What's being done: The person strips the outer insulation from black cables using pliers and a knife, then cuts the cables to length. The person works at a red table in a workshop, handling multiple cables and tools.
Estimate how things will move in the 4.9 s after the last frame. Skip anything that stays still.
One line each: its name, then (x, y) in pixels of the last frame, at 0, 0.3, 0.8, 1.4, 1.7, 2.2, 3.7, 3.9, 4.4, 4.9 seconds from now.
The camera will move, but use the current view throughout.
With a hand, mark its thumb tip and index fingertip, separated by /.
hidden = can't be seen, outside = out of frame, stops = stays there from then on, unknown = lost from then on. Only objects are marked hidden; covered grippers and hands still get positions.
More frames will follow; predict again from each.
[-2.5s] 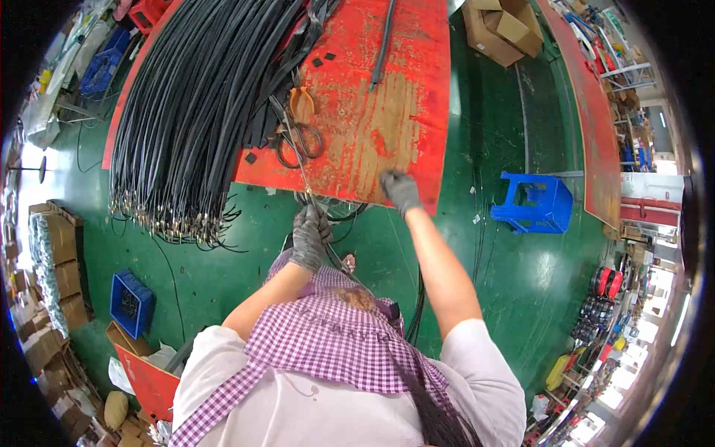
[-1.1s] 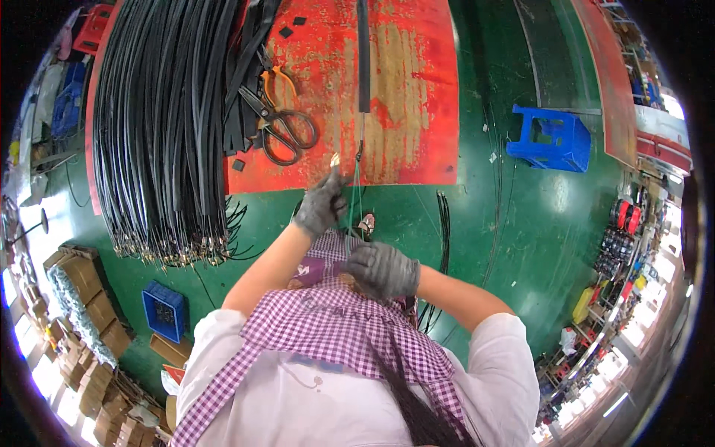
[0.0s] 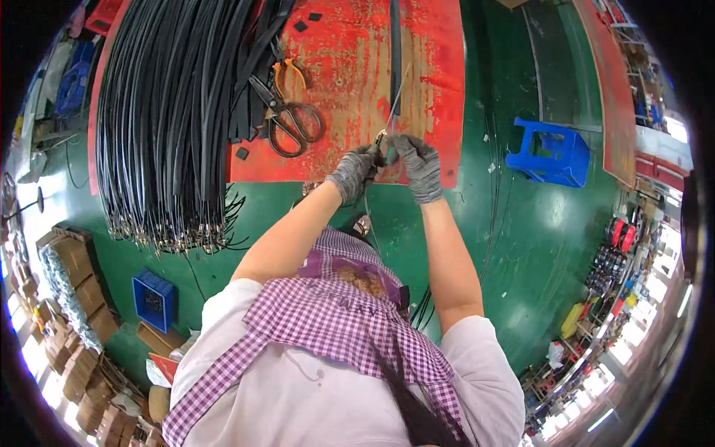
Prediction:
black cable with metal rod end: (380, 139) (308, 176) (304, 205) (338, 184) (363, 161) (403, 199) (396, 253) (385, 253) (378, 207) (385, 191)
long flat black sleeve: (395, 56) (395, 56) (395, 56) (395, 56) (395, 56) (395, 56) (395, 56) (389, 47) (385, 42) (382, 20)
thin green pull cord: (380, 156) (388, 143) (362, 142) (347, 161) (354, 167) (384, 193) (389, 209) (379, 199) (374, 185) (374, 144)
left hand: (377, 148)/(381, 153) (305, 185)/(309, 195) (296, 214)/(298, 224) (330, 190)/(335, 199) (349, 176)/(356, 175) (382, 210)/(388, 199) (387, 93)/(390, 99) (395, 73)/(397, 89) (391, 66)/(384, 86) (391, 42)/(381, 63)
right hand: (401, 145)/(391, 143) (399, 136)/(381, 127) (358, 137)/(356, 125) (346, 172)/(341, 156) (352, 182)/(351, 170) (403, 215)/(397, 199) (394, 270)/(382, 275) (387, 264)/(374, 276) (372, 219)/(367, 227) (376, 204)/(368, 213)

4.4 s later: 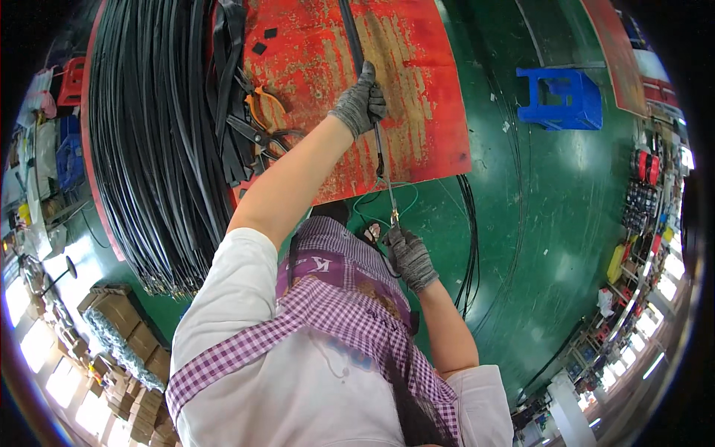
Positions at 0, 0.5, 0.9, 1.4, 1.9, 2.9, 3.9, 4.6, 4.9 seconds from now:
black cable with metal rod end: (394, 218) (397, 200) (393, 198) (389, 196) (372, 146) (386, 134) (370, 126) (358, 106) (380, 69)
long flat black sleeve: (353, 39) (341, 17) (340, 9) (339, 4) outside outside outside outside outside
thin green pull cord: (385, 196) (375, 153) (374, 150) (377, 146) (362, 115) (369, 106) (358, 95) (349, 86) hidden
left hand: (369, 63)/(368, 87) (360, 38)/(356, 64) (357, 31)/(354, 56) (358, 27)/(353, 54) (339, 20)/(342, 42) (349, 8)/(353, 23) outside/(339, 16) (347, 33)/(332, 51) (372, 60)/(360, 69)
right hand: (390, 233)/(387, 239) (391, 217)/(386, 227) (390, 216)/(387, 223) (386, 212)/(384, 220) (379, 158)/(373, 179) (397, 142)/(386, 163) (373, 134)/(365, 157) (357, 126)/(360, 122) (375, 79)/(369, 95)

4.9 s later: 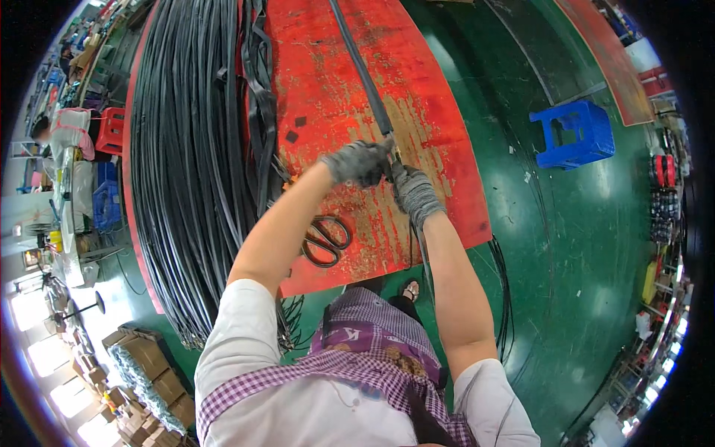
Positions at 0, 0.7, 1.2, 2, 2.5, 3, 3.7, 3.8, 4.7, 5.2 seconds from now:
black cable with metal rod end: (397, 155) (390, 143) (372, 136) (361, 112) (387, 125) (403, 141) (376, 113) (363, 107) (409, 164) (409, 212)
long flat black sleeve: (362, 67) (354, 59) (330, 53) (322, 43) (344, 42) (374, 55) (346, 47) (330, 42) (345, 100) (366, 133)
left hand: (388, 150)/(379, 158) (373, 80)/(377, 96) (354, 79)/(357, 93) (336, 52)/(341, 64) (367, 68)/(375, 81) (395, 92)/(401, 105) (370, 93)/(365, 95) (357, 88)/(355, 89) (385, 158)/(388, 147) (398, 214)/(393, 208)
right hand: (394, 166)/(390, 180) (386, 150)/(387, 162) (374, 149)/(384, 157) (356, 128)/(361, 131) (385, 125)/(383, 137) (399, 143)/(399, 143) (369, 118)/(375, 127) (358, 116)/(366, 124) (409, 168)/(412, 181) (409, 224)/(409, 212)

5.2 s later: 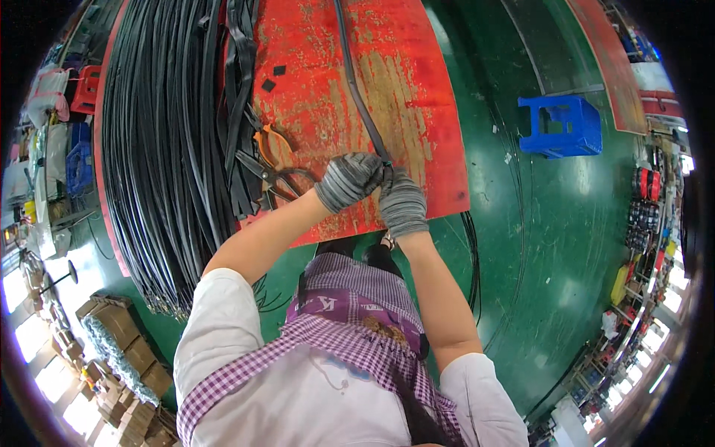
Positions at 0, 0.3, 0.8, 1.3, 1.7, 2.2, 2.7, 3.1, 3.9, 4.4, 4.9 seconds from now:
black cable with metal rod end: (389, 171) (387, 175) (378, 174) (382, 168) (385, 188) (384, 206) (384, 222) (381, 203) (382, 247) (386, 241) (398, 249)
long flat black sleeve: (352, 84) (363, 95) (355, 91) (357, 71) (348, 72) (362, 68) (359, 92) (368, 105) (377, 147) (389, 159) (385, 168)
orange-handled pliers: (266, 135) (266, 135) (266, 135) (266, 135) (266, 135) (269, 135) (365, 179) (390, 207) (392, 235) (401, 226) (395, 222)
left hand: (377, 171)/(372, 164) (379, 182)/(375, 175) (362, 119)/(369, 131) (375, 101)/(381, 121) (373, 101)/(376, 121) (393, 182)/(405, 180) (383, 170)/(382, 152) (383, 177)/(381, 150) (380, 257)/(378, 244) (389, 265)/(374, 247) (409, 264)/(404, 266)
right hand: (387, 183)/(388, 171) (384, 187)/(387, 178) (375, 184)/(376, 181) (375, 179)/(378, 174) (382, 198)/(382, 195) (286, 139)/(297, 129) (375, 206)/(377, 182) (396, 212)/(382, 213) (387, 247)/(392, 242) (392, 232)/(395, 236) (390, 215)/(393, 223)

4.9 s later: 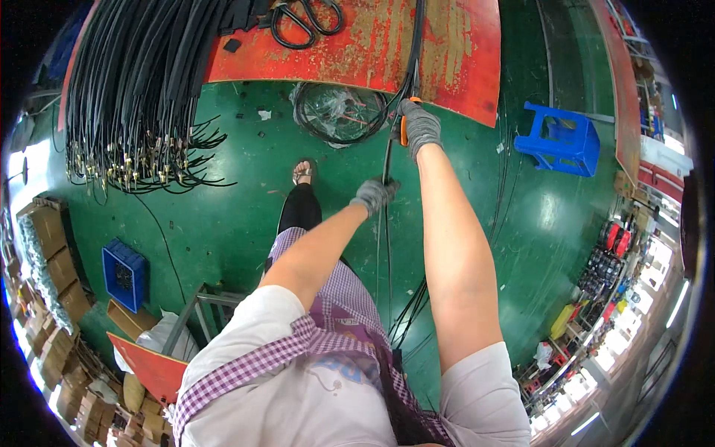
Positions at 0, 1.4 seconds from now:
black cable with metal rod end: (387, 168) (344, 173)
long flat black sleeve: (417, 47) outside
orange-handled pliers: (409, 110) (392, 101)
left hand: (396, 188)/(386, 192) (343, 232)/(337, 217)
right hand: (403, 102)/(401, 117) (383, 110)/(387, 114)

